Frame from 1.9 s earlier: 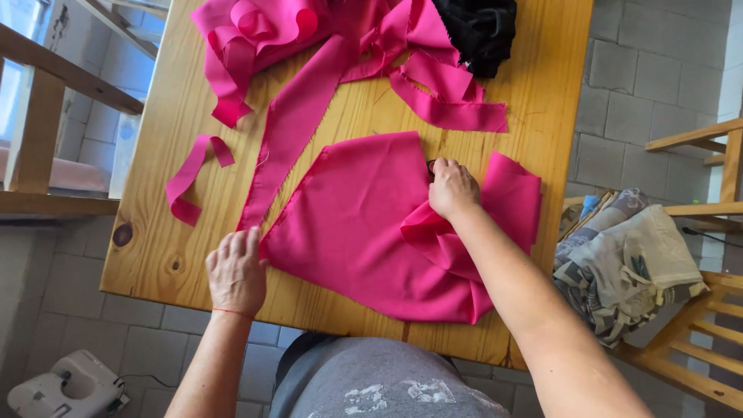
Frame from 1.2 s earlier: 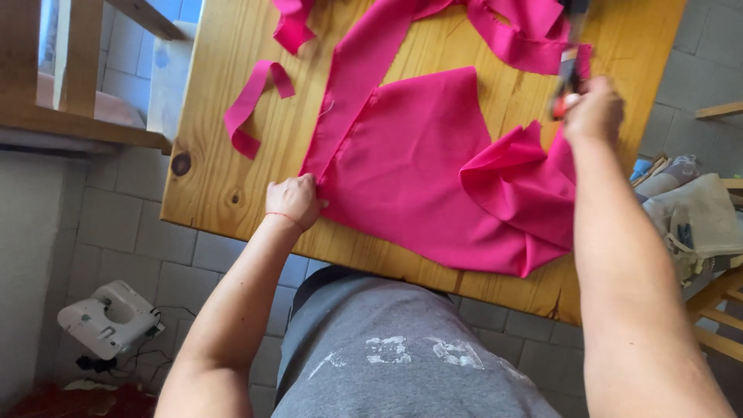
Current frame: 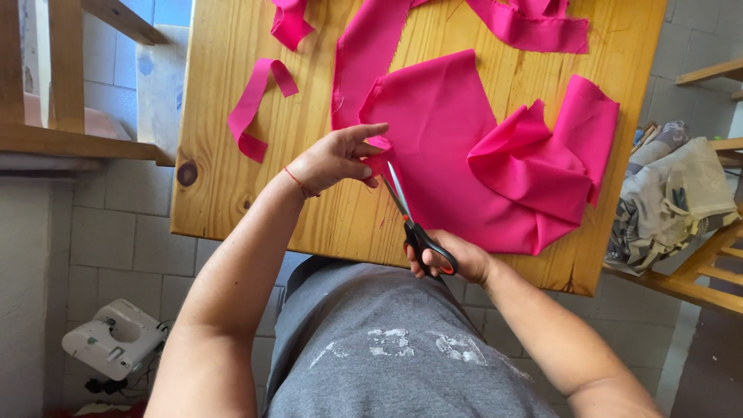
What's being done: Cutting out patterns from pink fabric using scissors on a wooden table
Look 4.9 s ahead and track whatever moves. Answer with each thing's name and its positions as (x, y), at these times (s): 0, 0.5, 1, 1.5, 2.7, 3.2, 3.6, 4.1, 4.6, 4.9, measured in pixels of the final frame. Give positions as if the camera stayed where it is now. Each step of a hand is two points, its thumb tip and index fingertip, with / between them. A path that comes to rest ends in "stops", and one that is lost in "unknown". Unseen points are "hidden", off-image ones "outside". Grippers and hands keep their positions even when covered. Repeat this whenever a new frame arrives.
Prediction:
black and red scissors: (411, 223) (403, 211) (405, 208) (418, 186) (443, 76) (464, 39) (599, 170) (552, 212) (534, 219) (502, 267)
large pink fabric panel: (464, 163) (461, 164) (464, 164) (464, 163) (451, 183) stops
long pink fabric strip: (366, 52) (367, 53) (372, 49) (377, 39) (348, 116) (348, 103) (430, 91) (469, 143) (469, 154) (464, 144)
left hand: (367, 176)/(387, 129) (374, 173)/(387, 157) (378, 169)/(382, 168) (364, 164)/(372, 152) unknown
right hand: (421, 256)/(410, 260) (410, 242)/(402, 244) (403, 238)/(410, 239) (407, 216)/(415, 214) (412, 92)/(417, 96) (410, 60)/(421, 66) (534, 162)/(539, 165) (500, 212)/(510, 211) (518, 264)/(503, 244) (517, 310)/(502, 291)

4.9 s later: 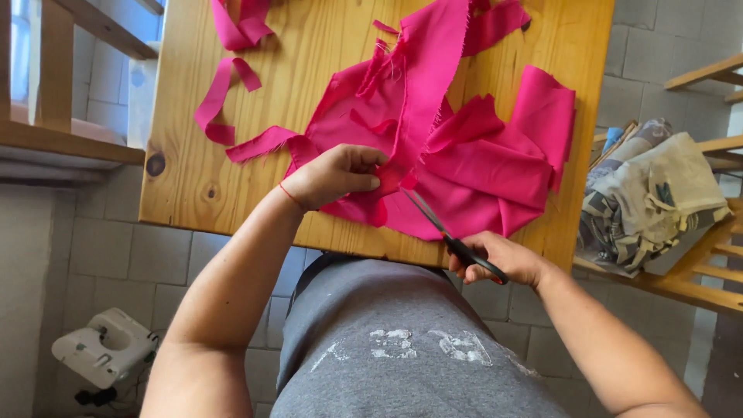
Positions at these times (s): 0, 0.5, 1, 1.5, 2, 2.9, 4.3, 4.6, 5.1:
black and red scissors: (450, 239) (433, 234) (426, 228) (422, 222) (486, 140) (495, 35) (392, 114) (343, 195) (328, 184)
long pink fabric strip: (412, 122) (417, 114) (413, 113) (411, 110) (397, 112) (426, 132) (385, 142) (381, 124) (376, 123)
left hand: (380, 186)/(397, 171) (382, 207)/(404, 174) (384, 201)/(406, 176) (383, 202)/(407, 179) (370, 137)/(378, 127) (406, 171)/(405, 165) (323, 160)/(324, 152) (328, 137)/(332, 137) (337, 149)/(355, 131)
right hand: (461, 279)/(455, 266) (442, 275)/(435, 257) (431, 271)/(430, 254) (424, 264)/(426, 250) (481, 172)/(495, 168) (438, 89)/(482, 107) (393, 165)/(407, 151) (382, 244)/(377, 244) (365, 241)/(363, 231)

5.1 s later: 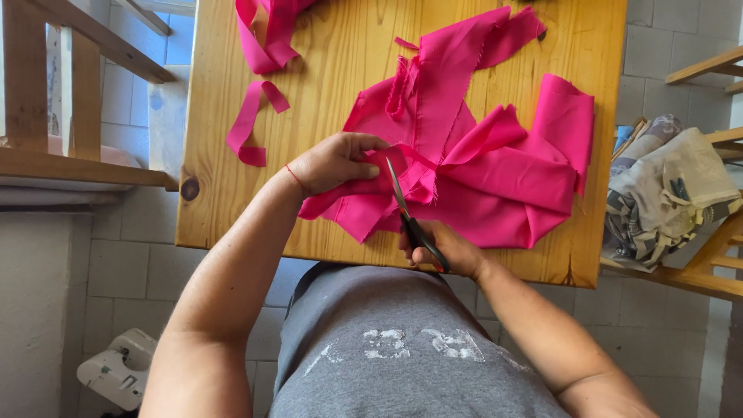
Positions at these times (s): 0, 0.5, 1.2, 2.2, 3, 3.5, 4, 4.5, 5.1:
black and red scissors: (407, 218) (413, 220) (414, 216) (497, 143) (525, 171) (525, 171) (523, 155) (519, 154) (528, 210)
long pink fabric strip: (418, 145) (420, 144) (422, 143) (427, 131) (404, 168) (433, 167) (433, 150) stops
left hand: (380, 172)/(397, 154) (384, 175)/(396, 160) (389, 183)/(404, 166) (391, 132)/(389, 132) (105, 59)/(124, 76) (385, 183)/(396, 137) (393, 183)/(388, 174) (376, 200)/(370, 188) (396, 174)/(399, 167)
right hand: (411, 260)/(404, 248) (405, 258)/(412, 252) (403, 253)/(411, 248) (507, 162)/(514, 159) (456, 201)/(442, 192) (476, 184)/(474, 177) (516, 182)/(527, 169) (516, 178)/(529, 165) (514, 242)/(498, 230)

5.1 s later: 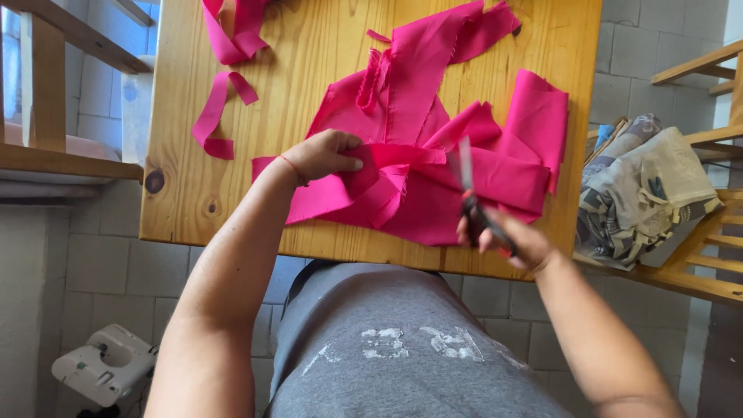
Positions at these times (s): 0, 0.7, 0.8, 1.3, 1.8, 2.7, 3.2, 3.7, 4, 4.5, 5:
black and red scissors: (471, 203) (393, 224) (391, 224) (389, 220) (391, 219) (479, 157) (472, 135) stops
long pink fabric strip: (401, 145) (399, 136) (398, 135) (402, 135) (402, 134) (410, 94) stops
small pink fabric pattern piece: hidden hidden hidden hidden hidden (332, 129) (334, 181) (348, 199) (345, 197) (360, 210) (493, 188)
left hand: (359, 168)/(363, 161) (362, 177)/(379, 139) (361, 177)/(379, 139) (362, 181)/(377, 129) (362, 176)/(370, 145) (326, 94)/(330, 88) (362, 249)/(367, 247) (332, 176)/(330, 170) (335, 183)/(323, 163) (356, 204)/(349, 187) (461, 182)/(469, 162)
right hand: (473, 237)/(461, 225) (395, 256)/(395, 250) (392, 258)/(395, 252) (388, 253)/(389, 250) (383, 250)/(393, 248) (483, 182)/(497, 172) (420, 210)/(414, 167) (366, 228)/(373, 213) (367, 226)/(374, 216) (373, 236)/(390, 195) (508, 193)/(509, 185)

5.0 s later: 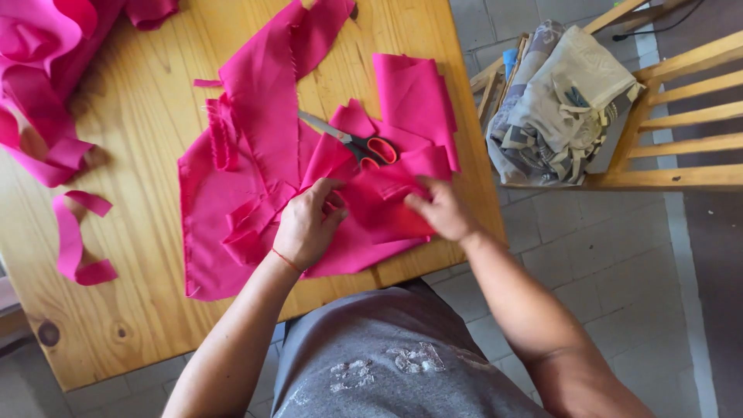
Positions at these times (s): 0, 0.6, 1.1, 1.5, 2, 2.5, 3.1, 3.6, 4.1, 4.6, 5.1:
black and red scissors: (354, 143) (354, 143) (322, 126) (332, 106) (241, 152) (252, 130) (239, 132) (458, 168) (442, 210) (436, 238) (464, 114)
long pink fabric strip: (265, 116) (265, 116) (265, 116) (265, 116) (266, 115) (237, 141) (198, 127) (373, 164) (378, 187) (382, 266) (365, 156)
small pink fabric pattern piece: (383, 203) (411, 95) (398, 98) stops
bunch of pink fabric scraps: hidden (250, 221) (254, 228) (150, 240) (193, 232) (107, 116) (30, 140) outside (65, 167) (159, 136) (159, 136)
left hand: (344, 216)/(343, 191) (353, 224)/(353, 202) (264, 232)/(240, 217) (127, 246)/(124, 240) (217, 223)/(217, 223) (80, 119)/(77, 104) outside outside unknown
right hand: (401, 200)/(401, 189) (428, 96)/(437, 77) (341, 151)/(334, 131) (336, 129)/(326, 107) (224, 163)/(219, 157) (215, 146)/(206, 123) (212, 144)/(221, 131) (425, 149)/(431, 170) (409, 209)/(420, 217) (396, 271)/(393, 254) (422, 94)/(422, 98)

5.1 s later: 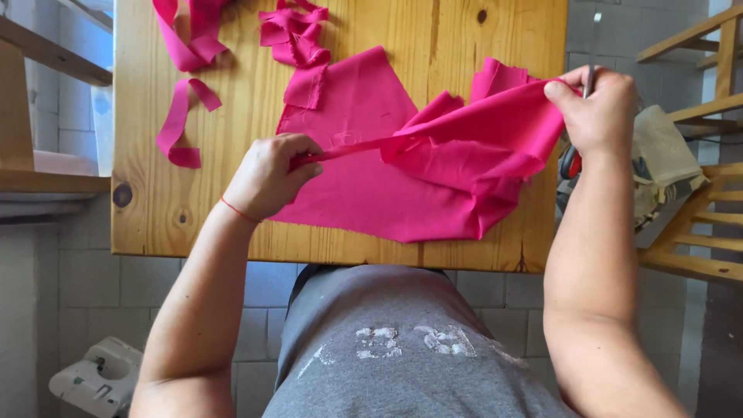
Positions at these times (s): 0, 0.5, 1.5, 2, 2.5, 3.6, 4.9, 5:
black and red scissors: (580, 116) (424, 188) (414, 207) (383, 224) (381, 233) (410, 196) (515, 101) (503, 98)
long pink fabric strip: (476, 125) (403, 130) (402, 144) (405, 138) (409, 137) (403, 137) (436, 135) (445, 142)
small pink fabric offcut: hidden hidden (264, 208) (257, 208) (262, 207) (236, 145) (286, 3) (286, 3)
left hand: (317, 168)/(317, 163) (291, 201)/(285, 188) (322, 189)/(322, 189) (322, 180)/(321, 178) (323, 183)/(323, 182) (244, 152)/(238, 153) (393, 125)/(393, 119) (402, 129)/(402, 125)
right hand: (555, 83)/(552, 86) (419, 170)/(413, 169) (392, 236)/(380, 207) (374, 262)/(365, 242) (384, 238)/(383, 253) (386, 228)/(397, 211) (510, 128)/(524, 122) (505, 121)/(517, 106)

